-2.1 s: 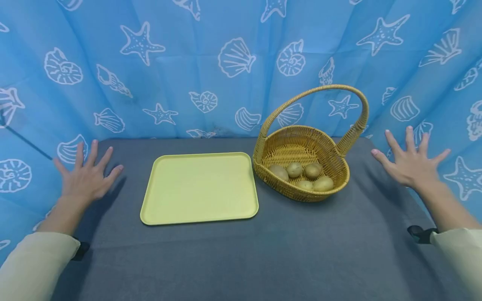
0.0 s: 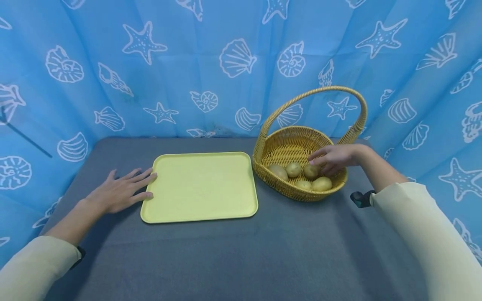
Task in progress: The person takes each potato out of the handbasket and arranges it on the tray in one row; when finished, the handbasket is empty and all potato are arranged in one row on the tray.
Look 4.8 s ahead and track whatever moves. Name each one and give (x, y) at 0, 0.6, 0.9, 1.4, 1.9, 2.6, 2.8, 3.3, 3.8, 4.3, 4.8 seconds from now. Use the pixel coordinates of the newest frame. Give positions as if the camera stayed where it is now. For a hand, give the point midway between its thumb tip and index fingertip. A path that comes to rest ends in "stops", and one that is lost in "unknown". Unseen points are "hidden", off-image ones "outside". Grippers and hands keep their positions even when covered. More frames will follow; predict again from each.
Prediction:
brown potato: (311, 171) (308, 171) (309, 171) (307, 169) (279, 180) (197, 196) (182, 203) (153, 209) stops
right hand: (314, 162) (315, 166) (316, 168) (313, 166) (283, 175) (204, 194) (189, 201) (161, 203) (163, 206) (246, 184) (307, 164)

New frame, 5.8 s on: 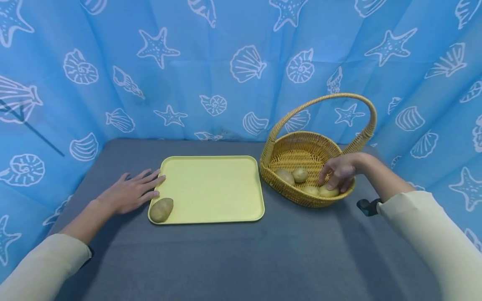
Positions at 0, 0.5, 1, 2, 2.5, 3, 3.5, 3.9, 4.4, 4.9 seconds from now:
yellow-brown potato: (328, 191) (328, 190) (326, 186) (245, 186) (208, 204) (184, 210) stops
right hand: (327, 186) (328, 187) (326, 181) (249, 185) (211, 203) (187, 207) (184, 207) (236, 195) (307, 175) (318, 185)

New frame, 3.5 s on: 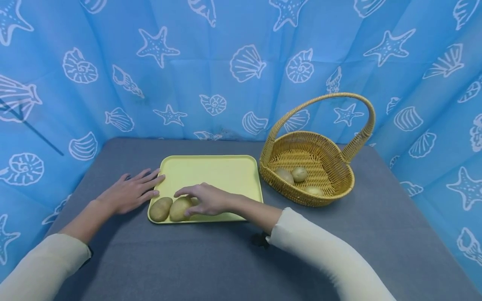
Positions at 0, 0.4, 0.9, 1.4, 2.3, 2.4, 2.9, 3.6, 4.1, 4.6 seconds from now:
small yellow-brown potato: (315, 191) (315, 191) (315, 191) (315, 191) (307, 188) (307, 188) (305, 185) (293, 175) (256, 185) (229, 202)
right hand: (184, 206) (236, 195) (307, 174) (318, 184) (311, 190) (310, 190) (308, 185) (296, 172) (259, 181) (230, 200)

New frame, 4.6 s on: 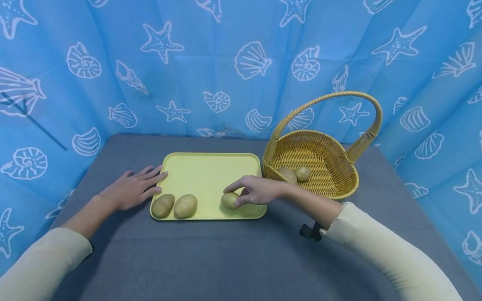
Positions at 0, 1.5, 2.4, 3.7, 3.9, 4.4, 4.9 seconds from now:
small yellow-brown potato: (231, 201) (201, 209) stops
small yellow-brown potato: (303, 173) (303, 173) (303, 173) (302, 173) (302, 173) (300, 167) (275, 182)
right hand: (233, 199) (229, 196) (299, 169) (306, 171) (306, 171) (303, 166) (279, 181)

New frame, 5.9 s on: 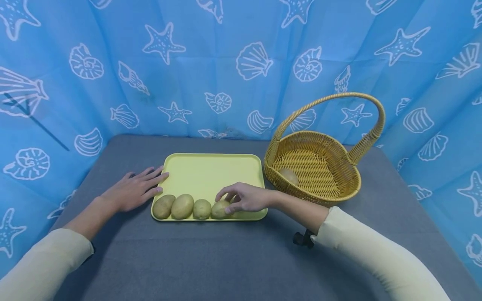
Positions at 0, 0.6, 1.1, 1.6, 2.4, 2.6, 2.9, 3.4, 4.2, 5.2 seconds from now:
large brown potato: (288, 176) (288, 176) (288, 176) (288, 176) (288, 176) (287, 177) (286, 176) (290, 172) (293, 180) (245, 207)
right hand: (225, 209) (228, 209) (249, 196) (292, 174) (295, 172) (291, 176) (288, 177) (293, 172) (294, 180) (247, 208)

